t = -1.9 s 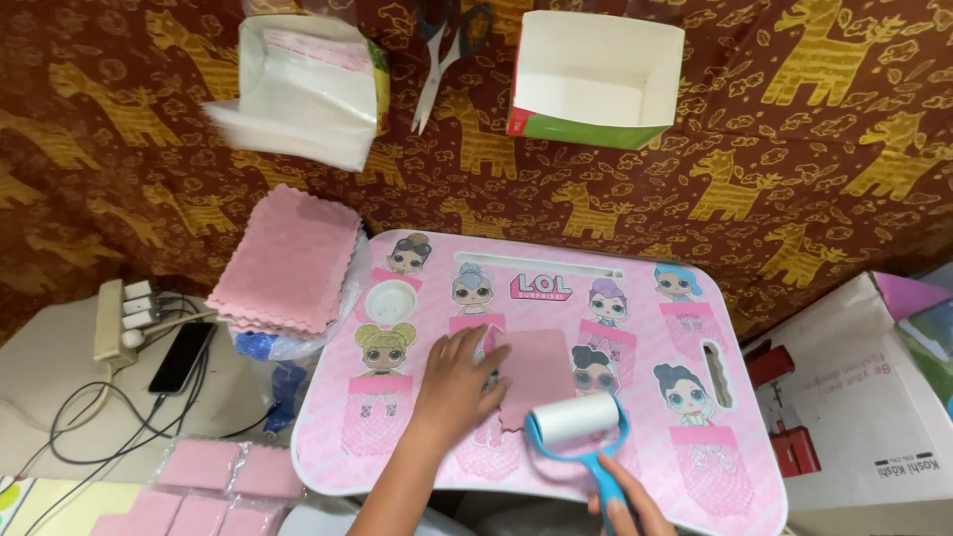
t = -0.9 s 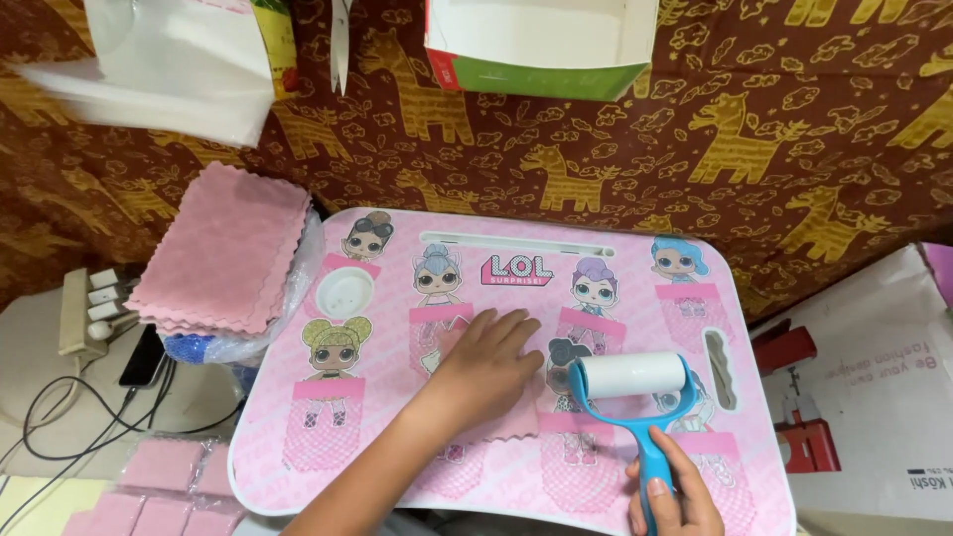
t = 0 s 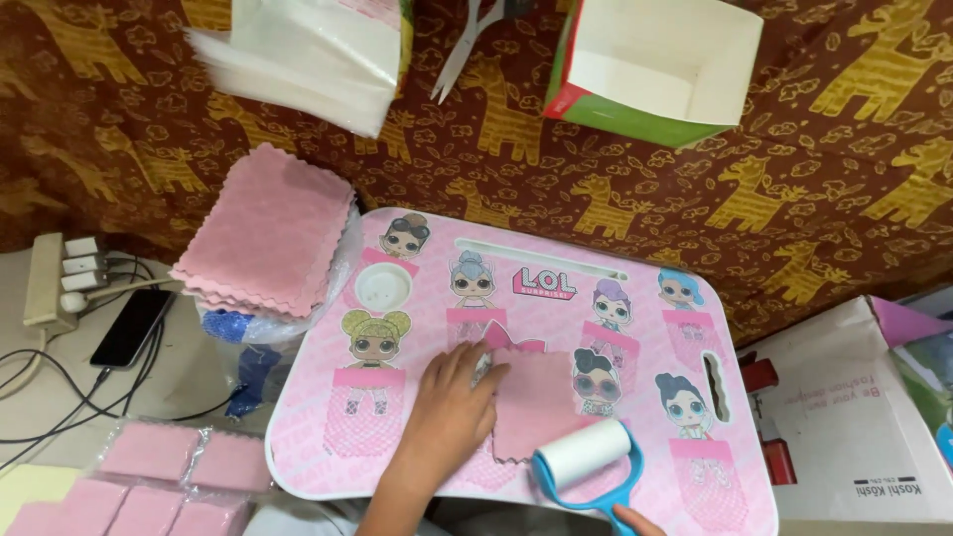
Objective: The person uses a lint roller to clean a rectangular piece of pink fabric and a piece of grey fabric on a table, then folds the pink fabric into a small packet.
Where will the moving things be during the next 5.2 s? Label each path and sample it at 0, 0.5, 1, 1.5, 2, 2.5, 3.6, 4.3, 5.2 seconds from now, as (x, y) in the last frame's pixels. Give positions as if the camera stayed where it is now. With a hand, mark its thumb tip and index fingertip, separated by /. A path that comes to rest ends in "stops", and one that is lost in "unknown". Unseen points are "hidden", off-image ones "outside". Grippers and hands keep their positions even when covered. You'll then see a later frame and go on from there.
blue lint roller: (573, 382) (533, 365) (576, 456) (563, 440) (523, 400) (565, 466) (555, 428) hidden (577, 480)
left hand: (485, 400)/(503, 368) (450, 383)/(477, 335) (466, 386)/(500, 359) (472, 346)/(497, 362) (469, 344)/(495, 356) (471, 343)/(495, 357) (505, 350)/(507, 337) (498, 349)/(508, 335) (501, 342)/(507, 331)

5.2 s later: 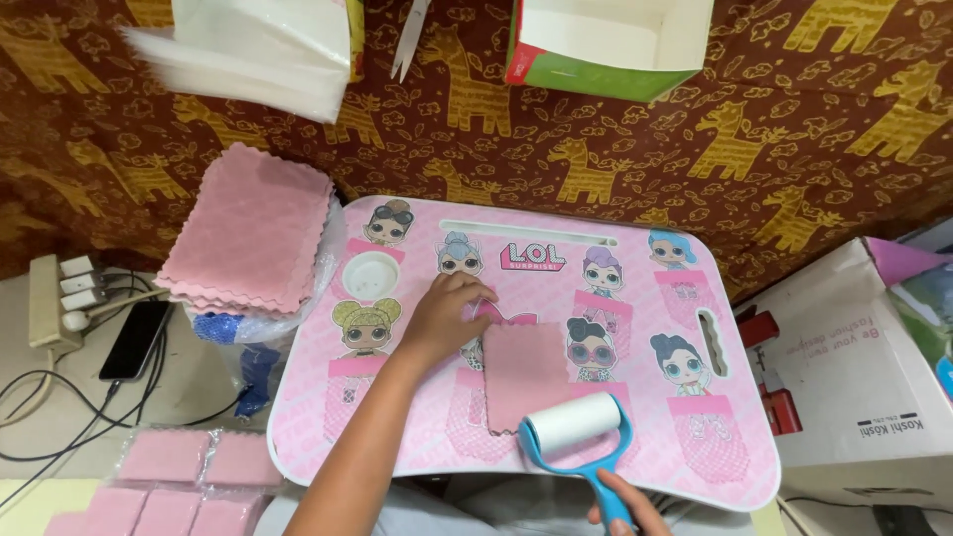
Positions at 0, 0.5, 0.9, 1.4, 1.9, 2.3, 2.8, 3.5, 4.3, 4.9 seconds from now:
blue lint roller: (579, 444) (551, 346) (606, 267) (737, 80) (616, 18) (595, 53) stops
pink scalloped cloth: (526, 377) (520, 378) (526, 377) (526, 380) (524, 379) (515, 387) (531, 387) (518, 337) (533, 318) (537, 326)
left hand: (491, 317)/(497, 305) (491, 322)/(494, 305) (494, 321)/(496, 307) (491, 322)/(496, 312) (486, 318)/(489, 314) (494, 330)/(484, 326) (491, 354)/(474, 345) (494, 290)/(504, 270) (494, 287)/(505, 274) (496, 315)/(506, 311)
right hand: (617, 516)/(603, 472) (568, 401)/(561, 363) unknown

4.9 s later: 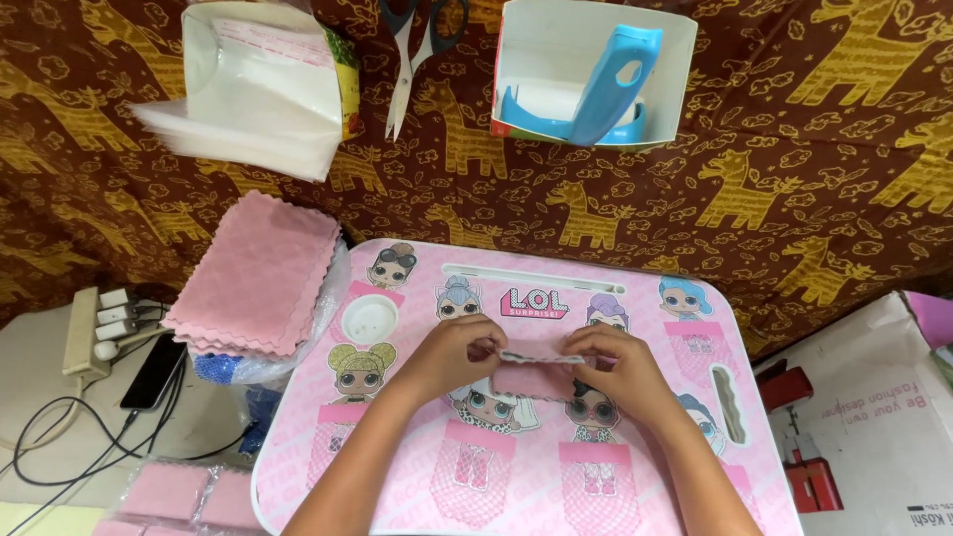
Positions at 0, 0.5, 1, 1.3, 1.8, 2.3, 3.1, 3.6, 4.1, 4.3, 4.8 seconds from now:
blue lint roller: (584, 106) (584, 106) (584, 106) (584, 106) (584, 106) (584, 106) (584, 106) (584, 106) (603, 75) (666, 44) (629, 412)
pink scalloped cloth: (536, 372) (534, 370) (534, 371) (534, 371) (529, 375) (523, 388) (524, 384) (520, 388) (519, 390) (518, 390) (522, 397)
left hand: (493, 359)/(504, 355) (489, 382)/(499, 381) (487, 388)/(496, 390) (489, 390)/(494, 394) (491, 369)/(483, 372) (497, 355)/(498, 356) (490, 355)/(502, 345) (488, 363)/(505, 343) (482, 361)/(500, 347) (481, 360)/(501, 347) (491, 359)/(509, 352)
right hand: (572, 369)/(563, 353) (574, 393)/(558, 379) (572, 399)/(557, 387) (571, 402)/(561, 392) (553, 412)/(541, 409) (528, 437)/(504, 428) (563, 351)/(559, 325) (576, 256)/(550, 239) (661, 94)/(636, 81) (738, 55)/(752, 93) (678, 478)/(668, 427)

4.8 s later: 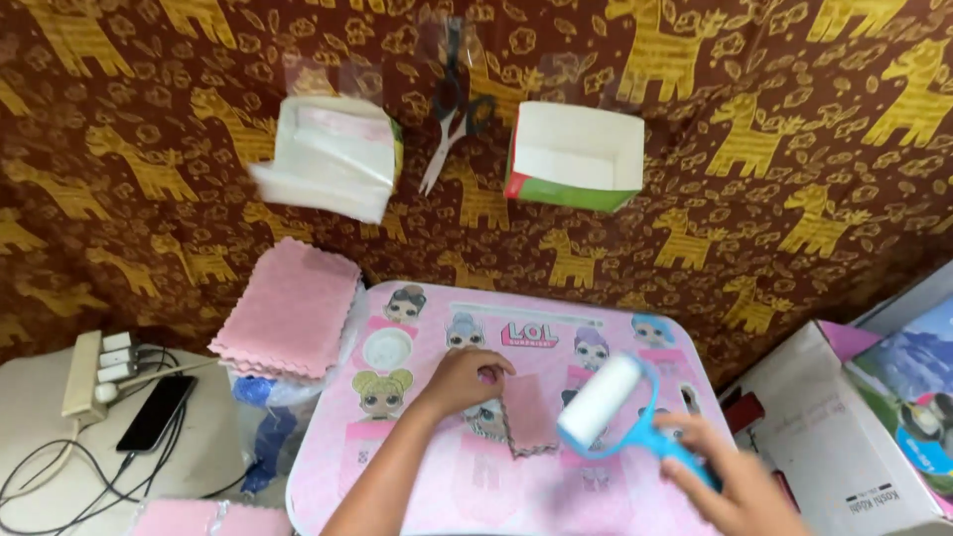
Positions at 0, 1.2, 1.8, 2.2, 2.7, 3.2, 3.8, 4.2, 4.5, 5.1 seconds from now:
blue lint roller: (621, 417) (556, 421) (564, 423) (528, 407) (562, 421) (539, 423) (552, 415) (565, 458) (563, 446) (561, 423)
left hand: (500, 381)/(516, 375) (502, 390)/(508, 333) (501, 391)/(508, 331) (495, 390)/(508, 337) (500, 390)/(511, 340) (498, 391)/(512, 344) stops
right hand: (665, 462)/(653, 424) (594, 429)/(577, 422) (606, 428)/(585, 419) (567, 414)/(547, 406) (600, 428)/(580, 417) (574, 440)/(560, 422) (567, 464)/(568, 428) (587, 515)/(586, 475) (603, 481)/(589, 452) (612, 439)/(587, 418)

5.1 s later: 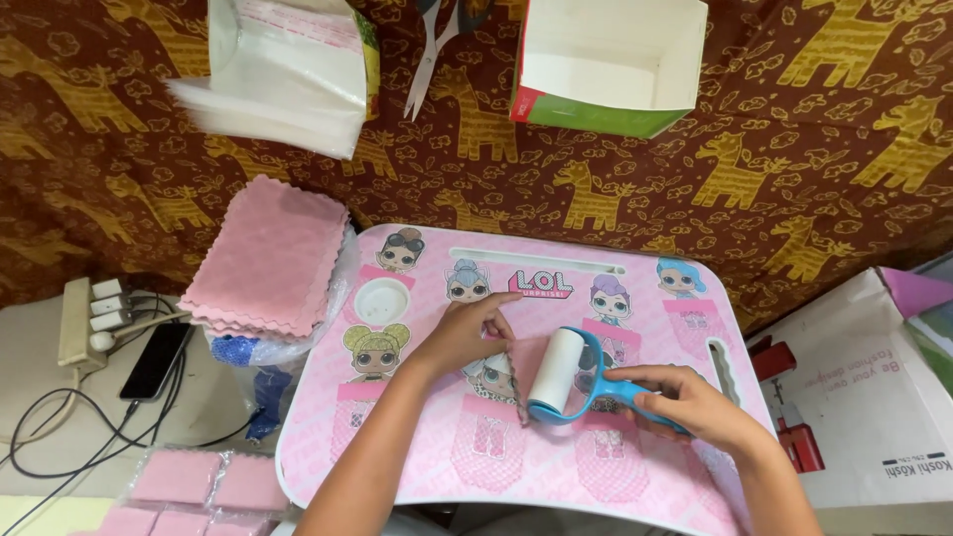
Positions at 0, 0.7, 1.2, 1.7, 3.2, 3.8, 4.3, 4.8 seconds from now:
blue lint roller: (578, 378) (579, 378) (555, 373) (580, 390) (577, 376) (593, 388) (649, 351) (658, 351)
left hand: (508, 348)/(524, 300) (508, 346)/(522, 298) (506, 345)/(522, 298) (512, 344)/(524, 298) (507, 348)/(523, 301) (509, 344)/(523, 300) (534, 364)/(581, 354) (509, 368)/(531, 359)
right hand: (635, 401)/(607, 376) (631, 394)/(599, 375) (601, 399)/(576, 374) (603, 450)/(601, 404) (632, 393)/(605, 371) (647, 408)/(618, 386) (693, 393)/(678, 359) (700, 392)/(685, 358)

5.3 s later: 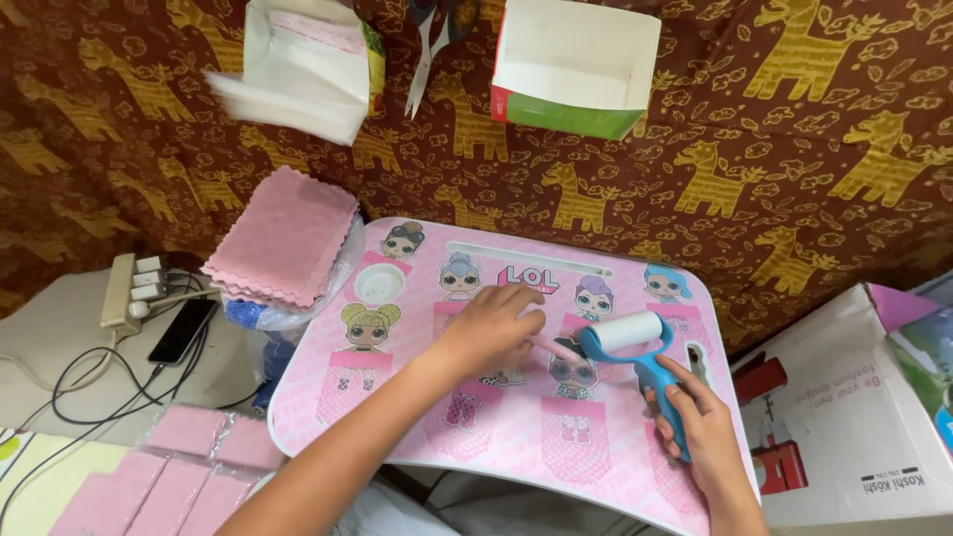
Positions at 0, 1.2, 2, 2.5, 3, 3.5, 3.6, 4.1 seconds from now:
blue lint roller: (633, 347) (512, 347) (518, 365) (563, 377) (521, 376) (517, 351) (512, 343) (550, 421)
pink scalloped cloth: (548, 350) (513, 384) (514, 383) (507, 373) (512, 385) (514, 386) (512, 384) (512, 371)
left hand: (530, 347)/(527, 329) (471, 297)/(491, 291) (478, 294)/(492, 288) (507, 336)/(501, 301) (503, 323)/(499, 297) (484, 301)/(491, 292) (475, 291)/(486, 287) (505, 339)/(501, 303)
right hand: (667, 386)/(659, 354) (542, 381)/(529, 362) (561, 385)/(544, 377) (612, 388)/(590, 385) (554, 415)/(541, 396) (535, 396)/(528, 375) (530, 383)/(521, 365) (585, 469)/(573, 445)

